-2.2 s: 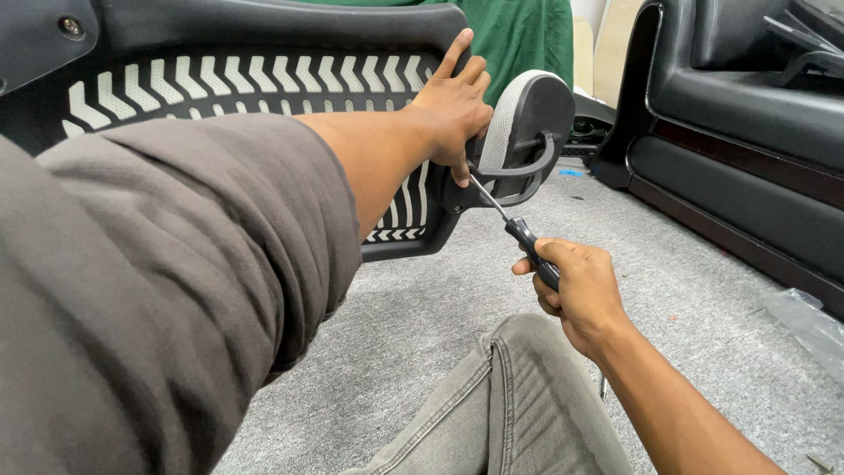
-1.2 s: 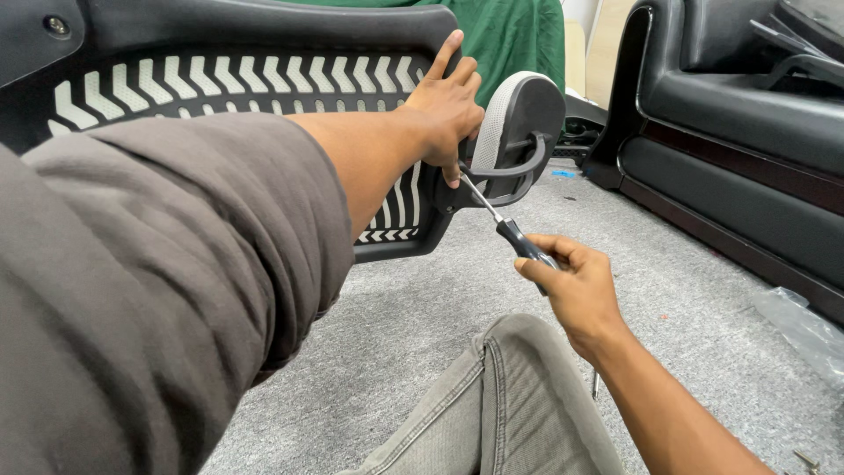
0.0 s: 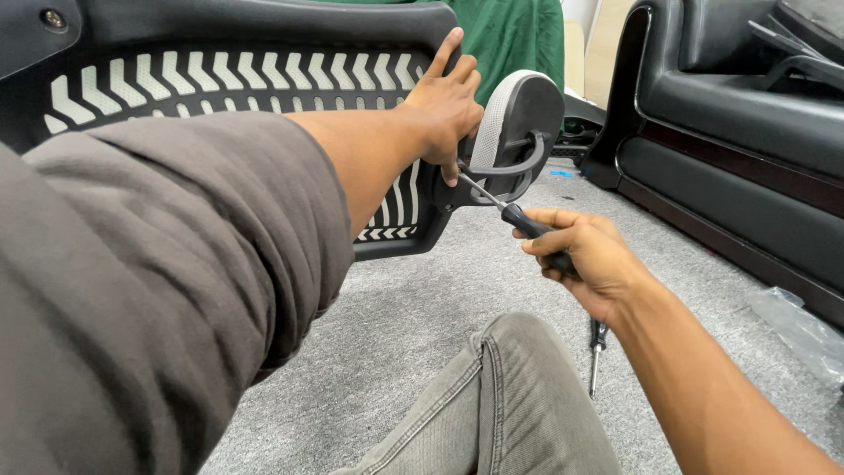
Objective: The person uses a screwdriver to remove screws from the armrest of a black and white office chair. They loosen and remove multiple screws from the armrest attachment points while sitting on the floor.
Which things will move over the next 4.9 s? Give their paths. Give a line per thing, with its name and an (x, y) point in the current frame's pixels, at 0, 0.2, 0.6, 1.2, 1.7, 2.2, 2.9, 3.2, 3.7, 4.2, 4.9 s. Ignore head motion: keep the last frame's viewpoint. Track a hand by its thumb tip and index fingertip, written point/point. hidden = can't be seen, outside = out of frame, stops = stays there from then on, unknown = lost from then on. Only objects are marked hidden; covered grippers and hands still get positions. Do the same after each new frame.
right hand: (525, 247)/(513, 224) (532, 229)/(516, 233) (516, 253)/(520, 255) (512, 261)/(502, 244) (514, 239)/(507, 251) (528, 251)/(506, 238) (507, 256)/(516, 231) (517, 252)/(497, 249) (515, 241)/(502, 246) (527, 248)/(514, 233) (514, 259)/(519, 250)

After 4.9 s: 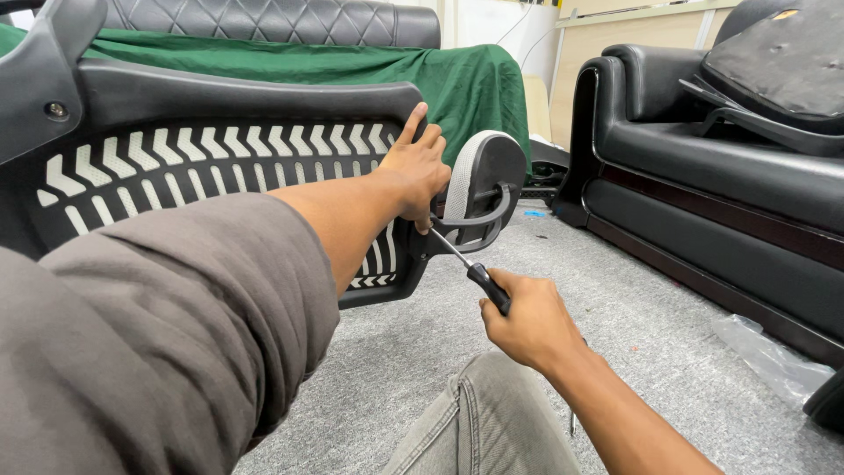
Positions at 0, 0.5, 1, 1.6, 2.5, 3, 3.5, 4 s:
left hand: (420, 235)/(422, 189) (421, 237)/(425, 190) (423, 240)/(425, 194) (420, 240)/(423, 190) (415, 237)/(438, 202) (418, 239)/(427, 215) (419, 239)/(420, 213) (420, 239)/(421, 213)
right hand: (486, 304)/(491, 295) (498, 293)/(482, 305) (511, 290)/(496, 298) (498, 297)/(496, 282) (499, 300)/(503, 283) (511, 280)/(497, 294) (498, 294)/(487, 299) (501, 288)/(490, 300)

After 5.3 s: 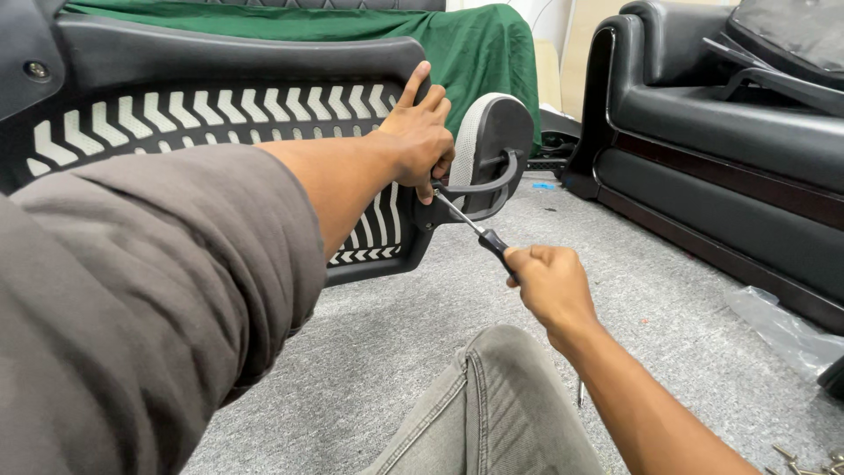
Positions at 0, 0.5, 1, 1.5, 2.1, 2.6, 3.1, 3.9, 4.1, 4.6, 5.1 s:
right hand: (509, 254)/(511, 281) (513, 257)/(521, 256) (514, 257)/(507, 251) (513, 262)/(505, 260) (523, 262)/(519, 249) (532, 255)/(526, 268) (513, 281)/(525, 266) (522, 259)/(513, 264) (502, 278)/(515, 254) (526, 269)/(527, 256) (537, 258)/(529, 269)

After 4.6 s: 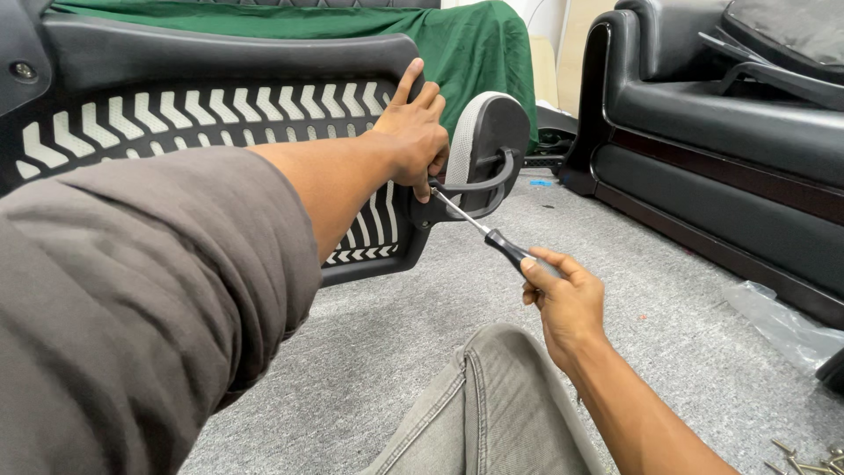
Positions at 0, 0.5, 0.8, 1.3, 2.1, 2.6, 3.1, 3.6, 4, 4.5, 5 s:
right hand: (524, 268)/(526, 255) (536, 257)/(527, 268) (522, 276)/(531, 247) (508, 281)/(512, 259) (546, 244)/(537, 251) (534, 253)/(534, 267) (549, 249)/(530, 263) (535, 262)/(529, 255) (530, 273)/(534, 241) (522, 274)/(530, 246) (515, 284)/(524, 252)

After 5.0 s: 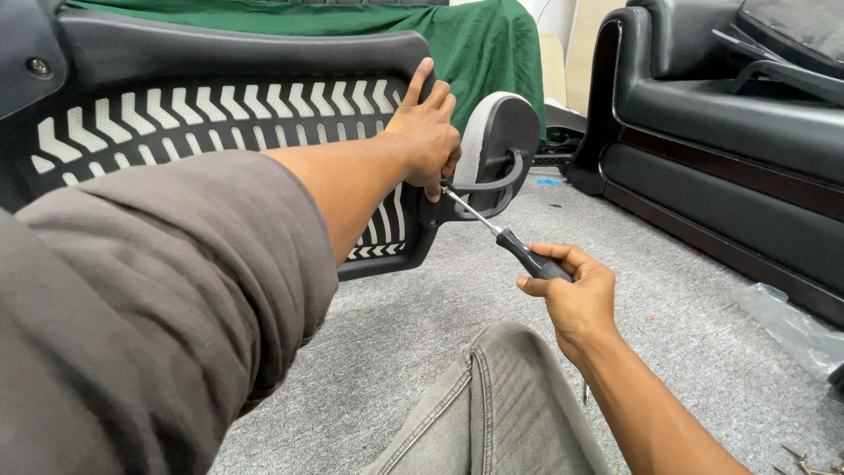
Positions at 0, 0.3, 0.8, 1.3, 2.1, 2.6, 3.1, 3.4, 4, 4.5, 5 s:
right hand: (521, 285)/(531, 253) (538, 263)/(526, 259) (548, 252)/(532, 251) (529, 261)/(535, 240) (544, 264)/(534, 260) (539, 260)/(538, 247) (518, 294)/(522, 261) (528, 283)/(531, 260) (513, 289)/(522, 262) (524, 255)/(530, 247) (527, 266)/(531, 253)

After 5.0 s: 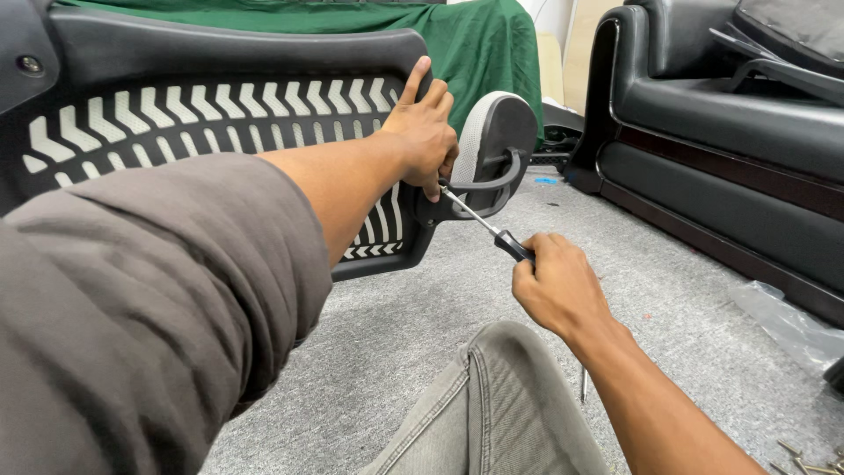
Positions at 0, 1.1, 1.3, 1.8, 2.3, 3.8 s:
black-handled screwdriver: (505, 240) (505, 236) (507, 231) (509, 238) (508, 208) (489, 207)
black and white chair headrest: (493, 154) (493, 154) (493, 154) (493, 154) (493, 154) (463, 220)
metal screw: (444, 190) (444, 190) (444, 190) (444, 190) (444, 190) (468, 203)
left hand: (432, 203)/(439, 172) (430, 203)/(436, 173) (432, 203)/(436, 173) (426, 202)/(437, 174) (415, 201)/(440, 177) (415, 194)/(447, 154)
right hand: (523, 263)/(527, 250) (526, 264)/(528, 256) (530, 260)/(530, 243) (519, 264)/(531, 252) (480, 225)/(480, 225) (473, 206)/(464, 214)

